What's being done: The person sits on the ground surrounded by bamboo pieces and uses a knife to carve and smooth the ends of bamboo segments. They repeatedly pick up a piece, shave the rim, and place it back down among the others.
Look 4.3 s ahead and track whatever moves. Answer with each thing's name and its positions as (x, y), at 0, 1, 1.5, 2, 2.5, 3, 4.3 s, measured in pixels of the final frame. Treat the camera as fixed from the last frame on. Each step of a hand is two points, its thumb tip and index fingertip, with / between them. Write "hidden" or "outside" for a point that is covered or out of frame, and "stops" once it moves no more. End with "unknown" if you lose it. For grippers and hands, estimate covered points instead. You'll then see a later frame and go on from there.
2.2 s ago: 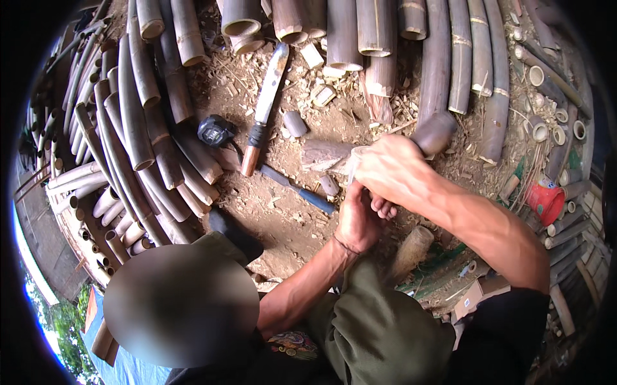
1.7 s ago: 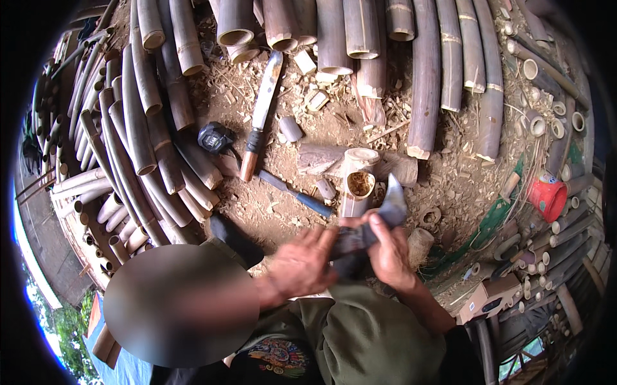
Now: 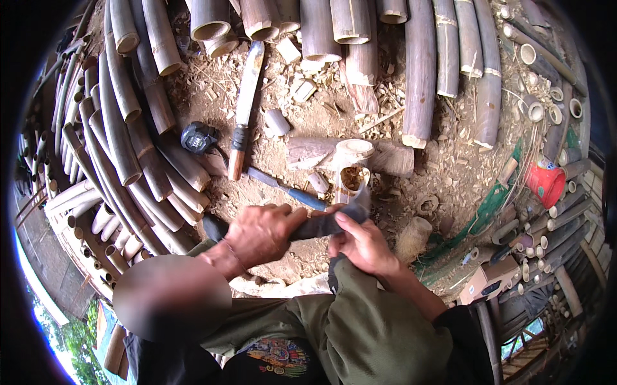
curved carving knife with dark handle: (326, 223) (391, 223) (369, 224) (344, 217) (379, 192) (394, 146) (446, 199)
blue-gray bamboo pole: (350, 19) (350, 19) (350, 19) (350, 19) (350, 19) (350, 19) outside
left hand: (287, 240)/(299, 219) (394, 261)/(396, 227) (370, 213)/(380, 213) (348, 211)/(341, 213) (383, 187)/(390, 208) (337, 183)/(367, 198) (375, 45)/(325, 13)
right hand: (344, 215)/(329, 212) (396, 248)/(401, 207) (378, 244)/(377, 217) (334, 239)/(346, 204) (398, 210)/(395, 188) (376, 174)/(379, 173) (401, 252)/(415, 243)

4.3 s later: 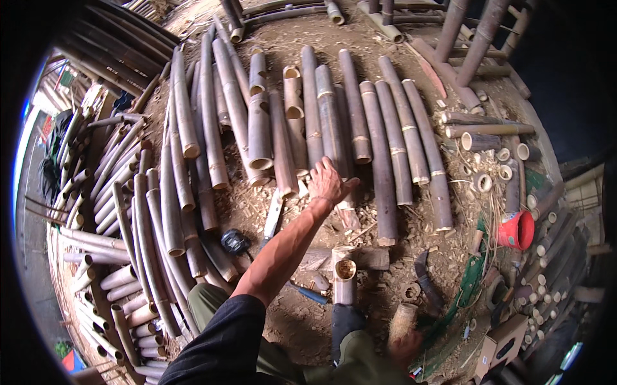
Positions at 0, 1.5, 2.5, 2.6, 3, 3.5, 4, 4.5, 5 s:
gray bamboo pole with pale node: (394, 142) (394, 142) (402, 142) (391, 162) (323, 217) (329, 241) (374, 275) (395, 325) (391, 324)
blue-gray bamboo pole: (330, 120) (363, 137) (330, 135) stops
left hand: (356, 181)/(326, 162) (321, 313)/(319, 304) (328, 311)/(325, 304) (323, 305)/(322, 299) (340, 171)/(334, 158) (353, 281)/(337, 195) (393, 338)/(394, 252) (392, 367)/(408, 323) (404, 384)/(414, 338)
right hand: (400, 340)/(412, 330) (361, 190)/(390, 171) (402, 193)/(416, 190) (401, 209)/(394, 207) (333, 331)/(342, 299) (399, 335)/(419, 328) (414, 341)/(433, 332) (449, 337)/(469, 319) (391, 290)/(400, 268)

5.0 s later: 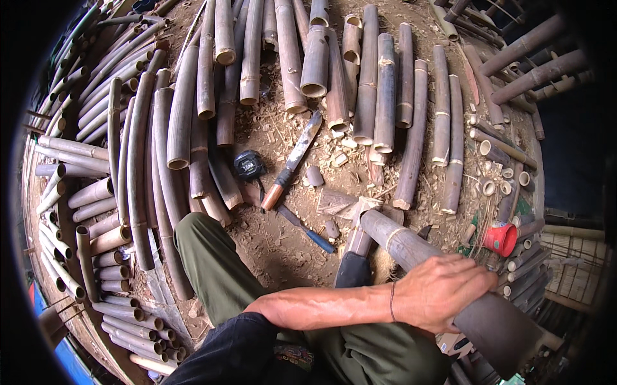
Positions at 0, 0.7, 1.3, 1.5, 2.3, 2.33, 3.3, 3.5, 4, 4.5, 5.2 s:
curved carving knife with dark handle: hidden hidden hidden (434, 261) (407, 280) (407, 280) (407, 280) (407, 280) (407, 280) hidden hidden
machete with wooden handle: (294, 158) (294, 158) (294, 158) (294, 158) (294, 158) (294, 158) (324, 216) (322, 229) (319, 231) (293, 221) (318, 223)
frayed wooden club mallet: (405, 292) (405, 292) (405, 292) (405, 292) (384, 268) (385, 269) (450, 247) (450, 241) (447, 232) (362, 257) (356, 307)
gray bamboo pole with pale node: (443, 274) (449, 265) (460, 259) (427, 171) (433, 164) stops
left hand: (463, 328)/(489, 278) (475, 302)/(501, 253) (458, 281)/(471, 231) (427, 202)/(411, 163) (341, 199)/(334, 188) (324, 199)/(315, 183) (290, 226)/(289, 214) (294, 233)/(288, 223) (291, 234)/(286, 223) (291, 228)/(288, 218) (293, 220)/(285, 213)
right hand: (397, 252)/(408, 234) (393, 256)/(400, 238) (426, 260)/(431, 243) (429, 270)/(437, 253) (359, 291)/(377, 282) (359, 291)/(378, 281) (430, 284)/(444, 260) (434, 278)/(446, 251) (433, 274)/(446, 244) (399, 281)/(416, 247) (394, 282)/(384, 271)

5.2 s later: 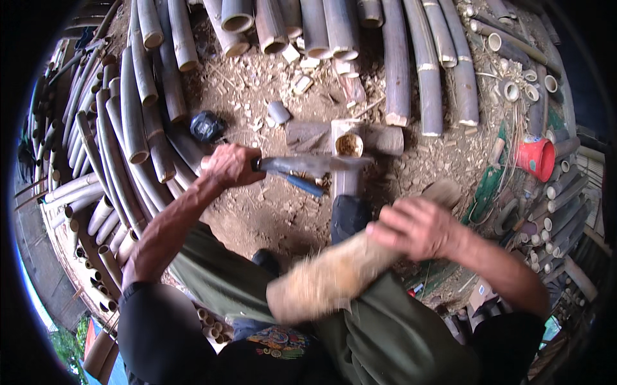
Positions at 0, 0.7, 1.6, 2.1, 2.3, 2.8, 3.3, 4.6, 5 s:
curved carving knife with dark handle: hidden (427, 212) (379, 192) (376, 187) (373, 192) (347, 197) (375, 189) (383, 193) (373, 196)
machete with wooden handle: (291, 165) (270, 119) (263, 128) stops
frayed wooden club mallet: (352, 265) (389, 193) stops
left hand: (263, 170)/(255, 163) (267, 146)/(252, 126) (374, 177)/(390, 174) (372, 169)/(388, 171) (370, 176)/(386, 179) (352, 179)/(348, 190) (372, 166)/(387, 168) (375, 169)/(394, 173) (370, 168)/(387, 173)
right hand: (397, 229)/(376, 216) (415, 224)/(431, 209) (393, 194)/(392, 176) (382, 198)/(386, 174) (386, 202)/(386, 182) (342, 214)/(349, 185) (386, 198)/(384, 174) (398, 191)/(394, 177) (392, 209)/(384, 181)

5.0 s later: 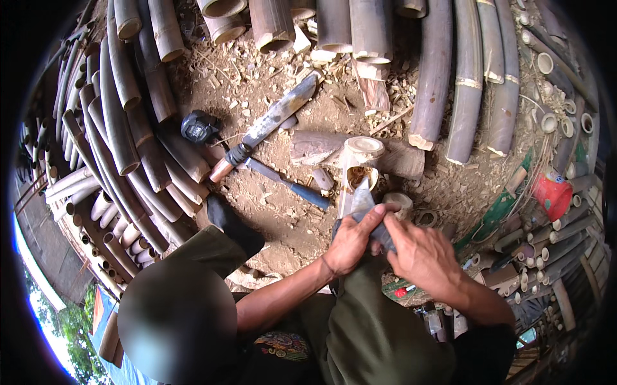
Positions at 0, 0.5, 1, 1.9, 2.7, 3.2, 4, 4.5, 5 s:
curved carving knife with dark handle: (379, 227) (366, 224) (351, 213) (384, 206) (320, 226) (324, 223) (322, 211) (365, 231) (324, 220)
left hand: (380, 206)/(398, 208) (369, 210)/(366, 225) (355, 206)/(354, 201) (375, 220)/(386, 210) (297, 241)/(305, 226) (290, 234)/(296, 217) (284, 217)/(289, 205) (364, 257)/(354, 228) (288, 230)/(309, 207)
right hand: (395, 249)/(393, 218) (363, 244)/(369, 217) (339, 234)/(353, 207) (388, 198)/(399, 201) (338, 215)/(329, 214) (341, 212)/(327, 207) (341, 209)/(325, 201) (363, 206)/(359, 215) (340, 211)/(328, 206)

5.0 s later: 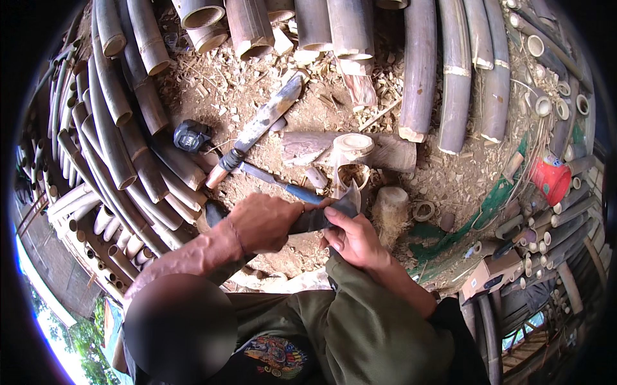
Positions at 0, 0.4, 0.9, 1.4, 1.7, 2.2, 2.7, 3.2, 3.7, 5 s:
curved carving knife with dark handle: (318, 218) (321, 216) (352, 227) (319, 213) (321, 221) (325, 221) (339, 232) (329, 223) (348, 229) (395, 213)
left hand: (284, 231)/(302, 207) (285, 225)/(288, 216) (352, 252)/(348, 231) (272, 216)/(275, 206) (305, 238)/(309, 225) (296, 227)/(298, 217) (311, 243)/(321, 223) (312, 243)/(322, 218) (351, 249)/(342, 229) (392, 249)/(391, 218)
right hand: (333, 209)/(320, 205) (337, 212)/(323, 206) (352, 204)/(347, 209) (333, 211)/(313, 202) (333, 212)/(326, 215) (337, 209)/(326, 203) (344, 226)/(335, 219) (338, 213)/(333, 210) (346, 210)/(343, 219) (400, 235)/(399, 202)

